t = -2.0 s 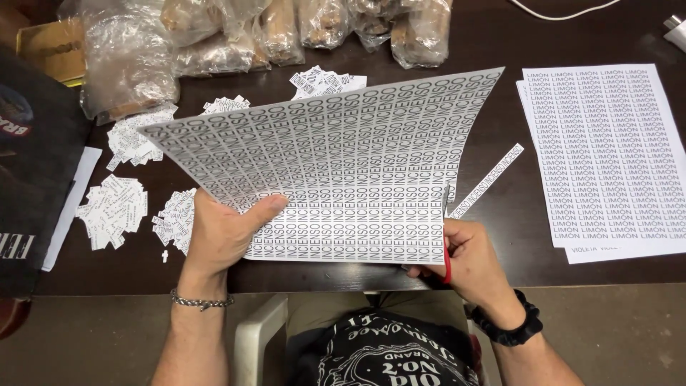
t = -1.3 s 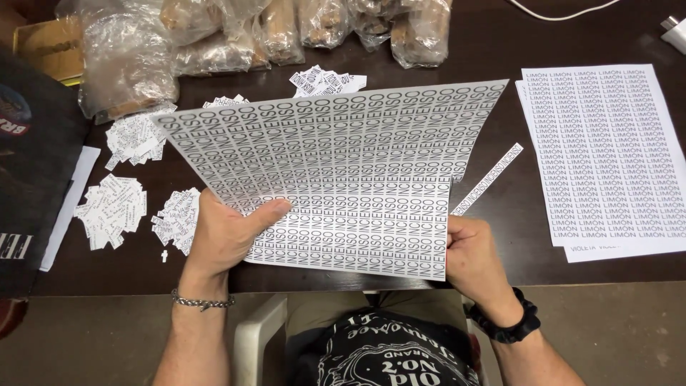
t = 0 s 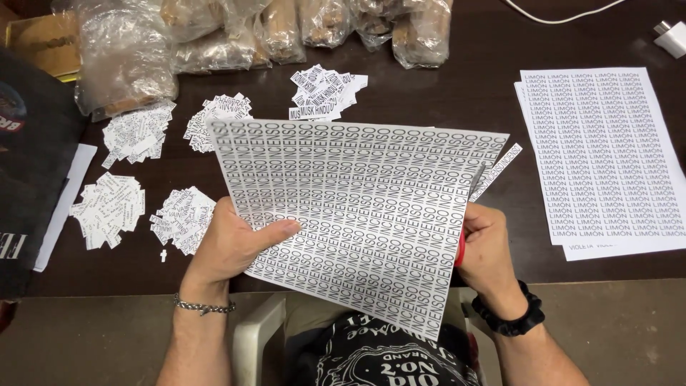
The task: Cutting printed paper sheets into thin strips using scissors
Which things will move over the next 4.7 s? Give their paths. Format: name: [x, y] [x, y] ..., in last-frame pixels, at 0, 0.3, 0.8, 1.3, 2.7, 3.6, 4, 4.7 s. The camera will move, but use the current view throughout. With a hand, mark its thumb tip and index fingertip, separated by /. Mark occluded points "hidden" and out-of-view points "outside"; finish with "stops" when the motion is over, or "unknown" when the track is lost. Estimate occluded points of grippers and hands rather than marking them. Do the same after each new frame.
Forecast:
white sheet printed INCIENSO: [354, 212] [354, 212] [359, 226] [292, 125] [302, 143] [311, 157] [323, 169] [333, 183]
red-handled scissors: [463, 227] [465, 223] [475, 215] [468, 243] [423, 248] [423, 244] [430, 242] [434, 239]
left hand: [296, 224]/[296, 199] [295, 232]/[295, 206] [290, 237]/[292, 220] [260, 174]/[234, 167] [265, 191]/[216, 216] [272, 213]/[225, 220] [281, 202]/[269, 178] [289, 208]/[274, 173]
right hand: [413, 231]/[425, 221] [414, 231]/[426, 217] [421, 219]/[433, 205] [447, 254]/[435, 242] [394, 268]/[398, 271] [391, 258]/[402, 274] [398, 259]/[403, 261] [399, 256]/[403, 252]

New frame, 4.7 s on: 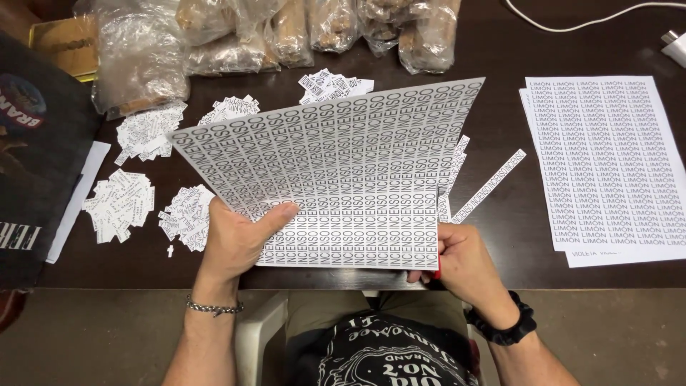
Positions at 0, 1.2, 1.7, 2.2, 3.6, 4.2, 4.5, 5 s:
white sheet printed INCIENSO: [339, 182] [347, 213] [349, 224] [355, 229] [312, 135] [312, 140] [311, 142] [308, 136]
red-handled scissors: [438, 241] [447, 228] [448, 230] [453, 231] [422, 249] [422, 245] stops
left hand: [296, 206]/[282, 171] [303, 224]/[248, 246] [306, 229]/[301, 195] [310, 231]/[309, 219] [278, 178]/[230, 176] [277, 187]/[227, 184] [277, 187]/[226, 192] [276, 186]/[235, 193]
right hand: [403, 257]/[407, 254] [402, 249]/[404, 238] [405, 241]/[403, 220] [400, 234]/[411, 217] [394, 271]/[395, 263] [396, 266]/[397, 261] [396, 264]/[397, 262] [394, 261]/[399, 264]

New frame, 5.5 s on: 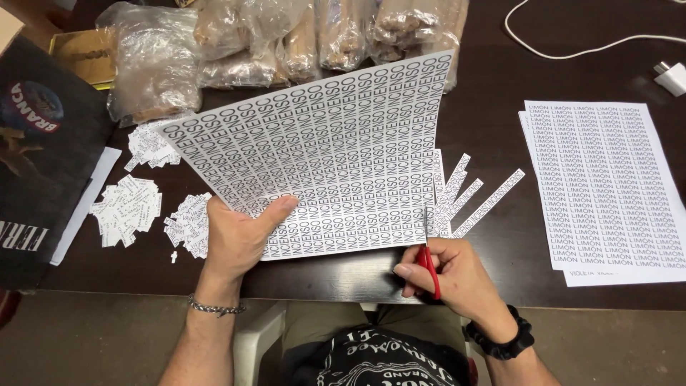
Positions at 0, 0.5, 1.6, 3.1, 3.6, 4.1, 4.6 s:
white sheet printed INCIENSO: [327, 166] [337, 179] [347, 207] [355, 224] [356, 234] [362, 242] [339, 197]
red-handled scissors: [427, 253] [432, 250] [437, 247] [446, 236] [447, 235] [456, 229] [486, 187]
left hand: [288, 204]/[245, 220] [300, 208]/[244, 234] [311, 222]/[303, 189] [316, 232]/[315, 218] [318, 238]/[316, 231] [315, 252]/[312, 249] [314, 217]/[308, 210]
right hand: [396, 269]/[399, 273] [398, 266]/[407, 276] [395, 258]/[402, 243] [408, 247]/[414, 239] [408, 245]/[415, 236] [406, 237]/[414, 223] [452, 188]/[450, 190]

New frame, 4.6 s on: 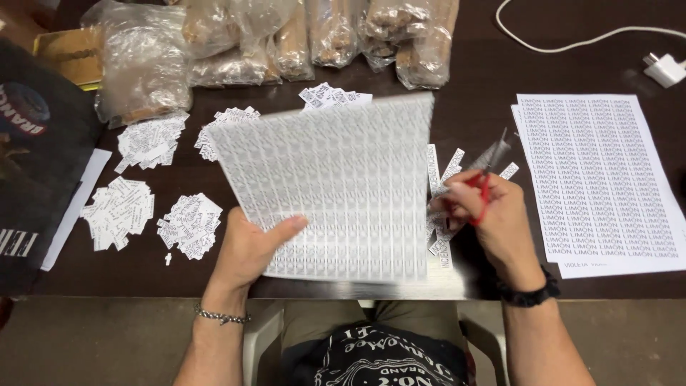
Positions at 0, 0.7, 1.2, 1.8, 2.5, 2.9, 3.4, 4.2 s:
white sheet printed INCIENSO: [334, 193] [312, 145] [308, 146] [310, 146] [312, 147] [320, 157] [327, 164] [334, 196]
red-handled scissors: [481, 180] [420, 260] [420, 261] [420, 257] [417, 254] [417, 253] [418, 251] [420, 248]
left hand: [309, 214]/[303, 206] [290, 184]/[261, 196] [284, 189]/[237, 209] [286, 197]/[239, 218] [285, 196]/[238, 227] [296, 198]/[239, 228] [296, 207]/[245, 235] [302, 219]/[290, 186]
right hand: [447, 182]/[445, 184] [393, 279]/[390, 267] [394, 282]/[390, 270] [395, 279]/[392, 268] [389, 272]/[389, 274] [388, 270]/[389, 273] [386, 265]/[389, 275] [384, 267]/[389, 262]

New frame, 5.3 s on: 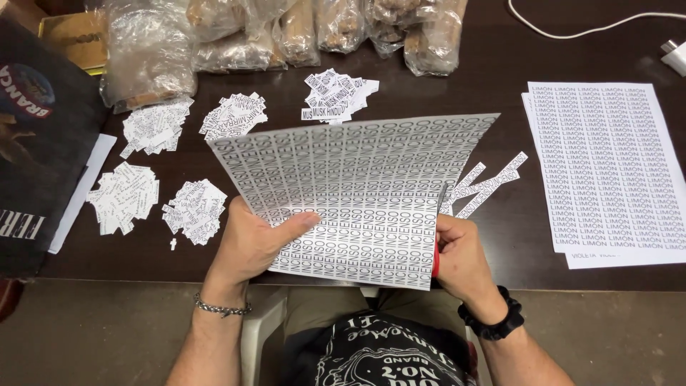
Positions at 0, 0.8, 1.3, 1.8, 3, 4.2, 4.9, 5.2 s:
white sheet printed INCIENSO: [349, 204] [351, 210] [354, 218] [359, 223] [300, 129] [313, 135] [323, 142] [325, 143]
red-handled scissors: [438, 234] [441, 228] [443, 228] [449, 225] [446, 237] [412, 238] [414, 233] [415, 233]
left hand: [314, 221]/[307, 190] [317, 221]/[315, 195] [323, 227]/[320, 209] [327, 231]/[326, 216] [290, 170]/[253, 202] [294, 177]/[243, 216] [301, 182]/[250, 221] [303, 186]/[249, 218]
right hand: [390, 247]/[397, 226] [394, 241]/[406, 231] [405, 239]/[413, 230] [404, 231]/[413, 221] [420, 256]/[416, 249] [386, 257]/[391, 260] [386, 251]/[393, 260] [384, 248]/[393, 259]

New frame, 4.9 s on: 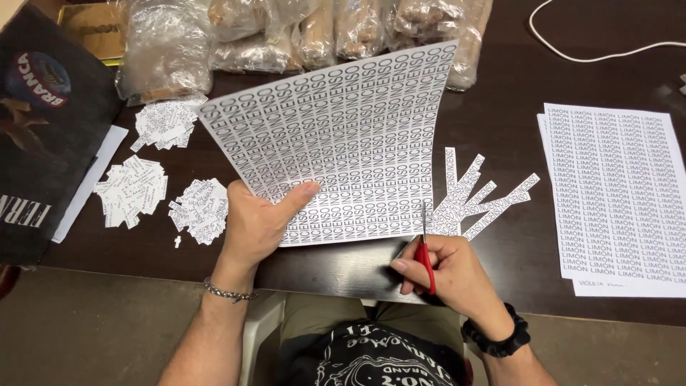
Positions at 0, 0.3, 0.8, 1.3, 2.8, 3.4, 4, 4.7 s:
white sheet printed INCIENSO: [339, 150] [341, 151] [351, 165] [361, 177] [366, 211] [368, 224] [369, 233] [370, 242]
red-handled scissors: [423, 248] [424, 247] [430, 246] [435, 243] [446, 240] [450, 237] [453, 231] [454, 229]
left hand: [313, 188]/[260, 225] [314, 192]/[259, 222] [322, 196]/[274, 224] [338, 197]/[330, 181] [333, 231]/[328, 218] [344, 235]/[342, 220] [342, 242]/[342, 220] [328, 252]/[329, 238]
right hand: [394, 263]/[400, 274] [392, 260]/[401, 272] [399, 262]/[404, 267] [401, 262]/[405, 263] [400, 250]/[407, 247] [403, 248]/[413, 244] [405, 243]/[417, 239] [409, 235]/[422, 235]

